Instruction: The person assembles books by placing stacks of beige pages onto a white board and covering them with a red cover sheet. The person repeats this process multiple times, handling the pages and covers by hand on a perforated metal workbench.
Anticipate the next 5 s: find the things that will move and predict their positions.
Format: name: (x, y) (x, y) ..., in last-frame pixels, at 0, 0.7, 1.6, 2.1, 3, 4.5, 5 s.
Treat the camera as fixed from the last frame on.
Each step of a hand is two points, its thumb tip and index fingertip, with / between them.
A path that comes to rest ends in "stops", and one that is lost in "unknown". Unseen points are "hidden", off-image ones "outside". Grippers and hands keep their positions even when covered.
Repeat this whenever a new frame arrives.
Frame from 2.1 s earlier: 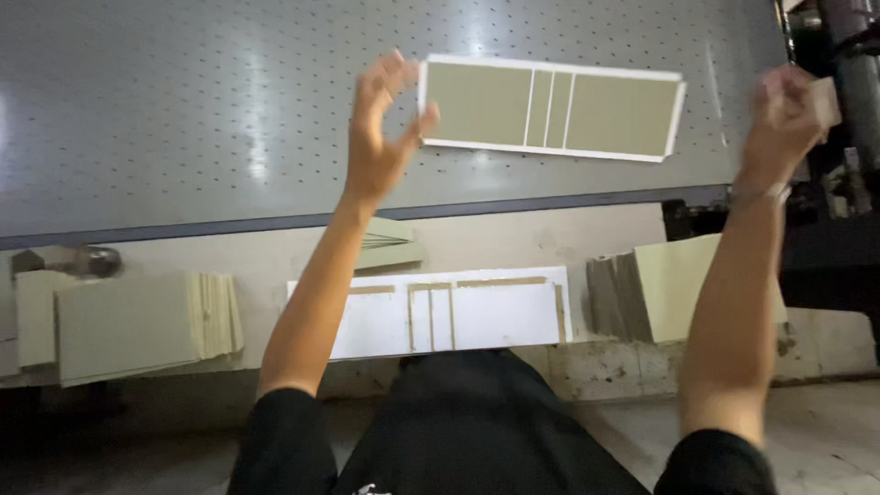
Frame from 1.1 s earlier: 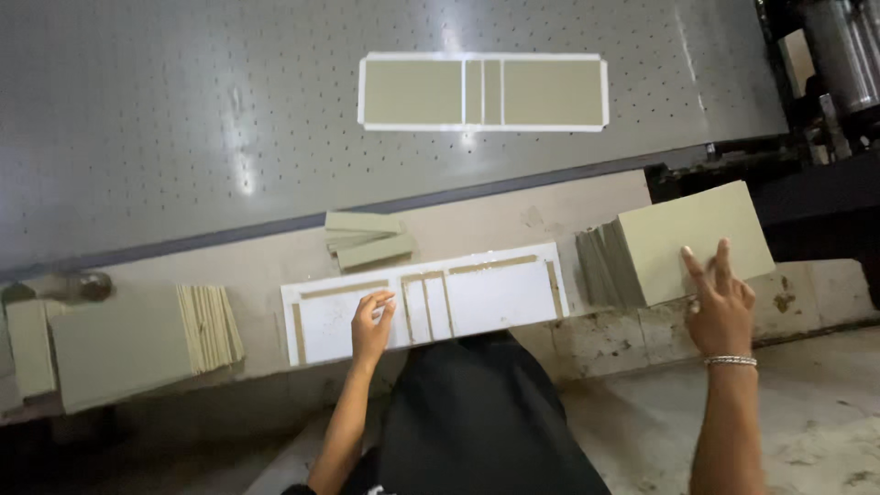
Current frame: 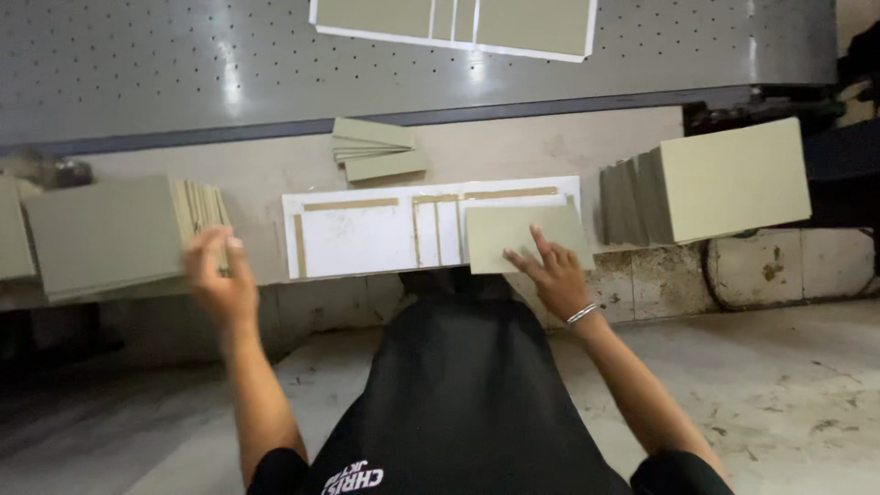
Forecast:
large beige board: (528, 238) (514, 234) (508, 234) (507, 231) (515, 232) stops
large beige board: (106, 237) (106, 236) (353, 243) (352, 245) (343, 242) (353, 241) (353, 241)
narrow beige spine strip: (385, 165) (385, 165) (385, 165) (385, 165) (373, 168) (483, 208) (455, 230)
narrow beige spine strip: (374, 133) (374, 133) (374, 133) (374, 133) (374, 133) (375, 156) (411, 233)
left hand: (240, 246)/(235, 240) (145, 290)/(132, 248) (387, 282)/(403, 264) (385, 284)/(402, 265) (403, 280)/(392, 253) (357, 184)/(352, 160) (426, 270)/(419, 231)
right hand: (541, 272)/(508, 260) (528, 273)/(493, 256) (502, 275)/(506, 242) (504, 263)/(511, 234) (382, 167)/(379, 137) (484, 237)/(488, 216) (460, 271)/(461, 236)

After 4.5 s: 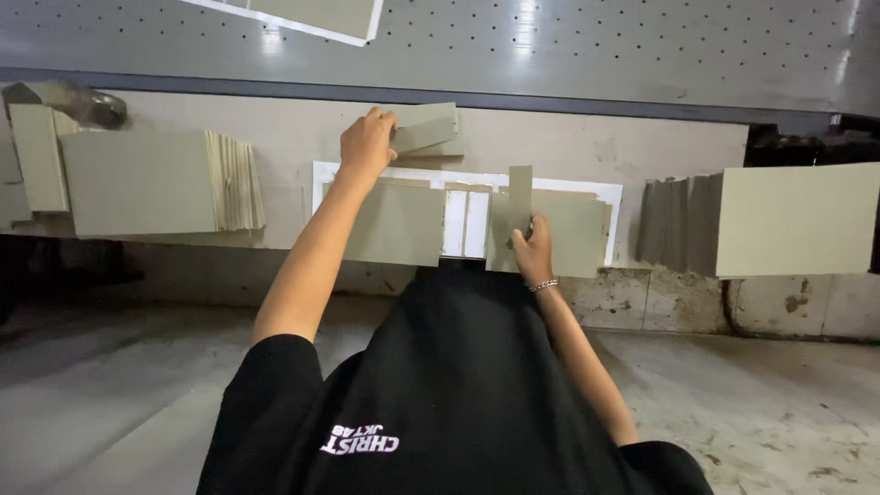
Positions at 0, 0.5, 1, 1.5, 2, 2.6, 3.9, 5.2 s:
narrow beige spine strip: (520, 203) (487, 223) (479, 223) (477, 226) stops
narrow beige spine strip: (417, 135) (443, 222) (455, 222) stops
left hand: (395, 164)/(394, 139) (454, 264)/(452, 223) (468, 257)/(466, 222) (461, 252)/(463, 222) (461, 243)/(462, 210) (458, 236)/(464, 206) (418, 234)/(411, 203) (401, 214)/(393, 231)
right hand: (517, 235)/(524, 214) (487, 267)/(493, 231) (476, 264)/(481, 231) (471, 261)/(476, 228) (466, 253)/(475, 206) (474, 244)/(478, 203) (502, 244)/(515, 214) (556, 175)/(561, 178)

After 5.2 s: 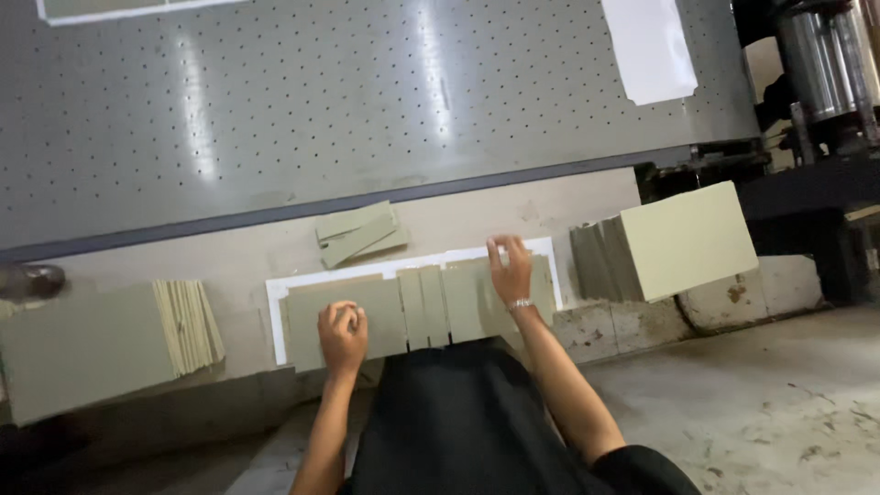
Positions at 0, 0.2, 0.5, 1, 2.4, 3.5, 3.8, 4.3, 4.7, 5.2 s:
red cover sheet with white back: (649, 44) (649, 44) (649, 44) outside (485, 265) (430, 320) (433, 315) (431, 312) (420, 319) (419, 319)
left hand: (360, 313)/(356, 331) (373, 320)/(369, 339) (374, 338)/(373, 355) (376, 341)/(377, 361) (398, 261)/(395, 251) (287, 327)/(292, 313) (287, 322)/(292, 307) (291, 321)/(294, 305) (287, 324)/(290, 305) (288, 331)/(291, 305)
right hand: (490, 247)/(495, 248) (504, 180)/(529, 162) (555, 124)/(598, 103) (583, 116)/(615, 72) (545, 225)/(558, 250) (546, 289)/(547, 269) stops

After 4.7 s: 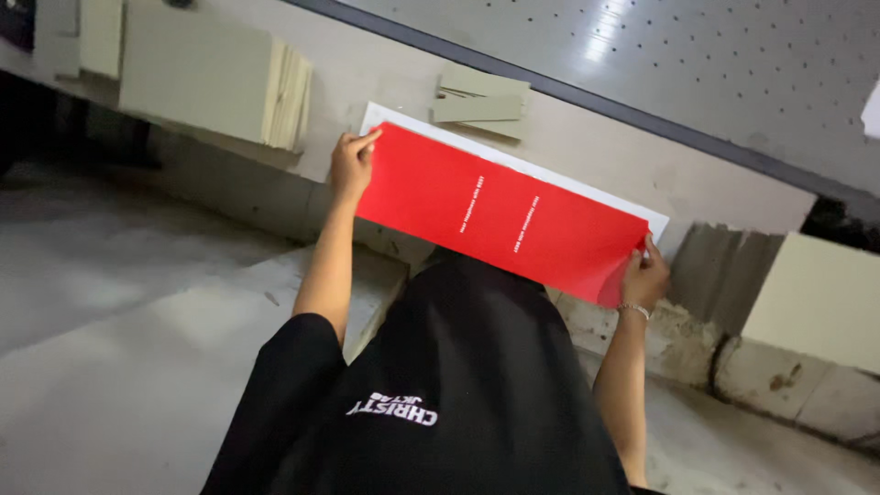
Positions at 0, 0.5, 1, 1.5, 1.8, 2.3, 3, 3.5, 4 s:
left hand: (374, 146)/(386, 129) (372, 154)/(387, 130) (372, 154)/(388, 131) (407, 159)/(381, 124) (408, 158)/(384, 124) (525, 219)/(521, 187) (418, 159)/(409, 123) (463, 259)/(488, 220) (460, 245)/(489, 250)
right hand: (637, 257)/(650, 237) (635, 255)/(647, 235) (636, 254)/(646, 238) (457, 193)/(474, 165) (534, 199)/(560, 173) (606, 218)/(650, 203) (464, 202)/(484, 171) (500, 268)/(517, 226) (509, 261)/(491, 232)

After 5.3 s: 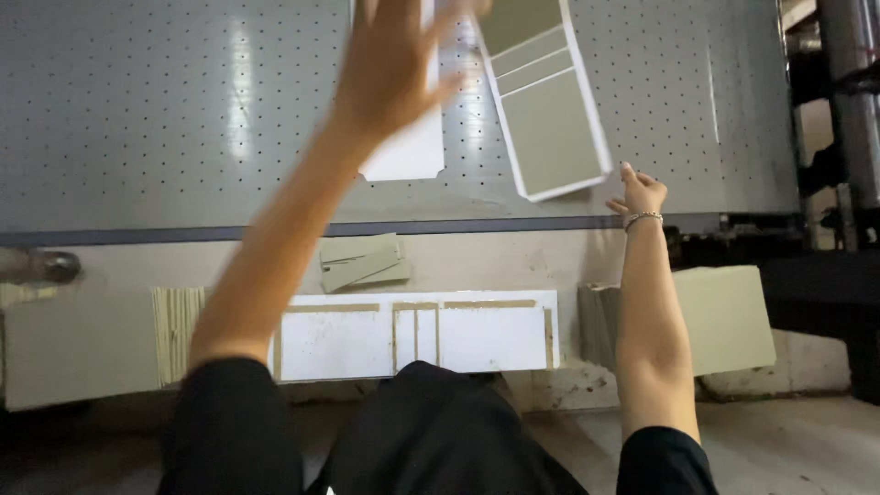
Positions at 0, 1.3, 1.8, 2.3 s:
large beige board: (554, 135) (462, 131) stops
large beige board: (520, 19) (655, 145) (655, 145) hidden
narrow beige spine strip: (535, 73) (662, 199) (662, 199) hidden
narrow beige spine strip: (528, 52) (659, 181) (659, 181) hidden
red cover sheet with white back: (533, 66) (659, 190) stops
large beige board: (718, 320) (695, 317) (689, 328) (512, 351)
right hand: (625, 165)/(631, 177) (701, 399)/(705, 358) (684, 384)/(662, 366) (487, 401)/(471, 391)

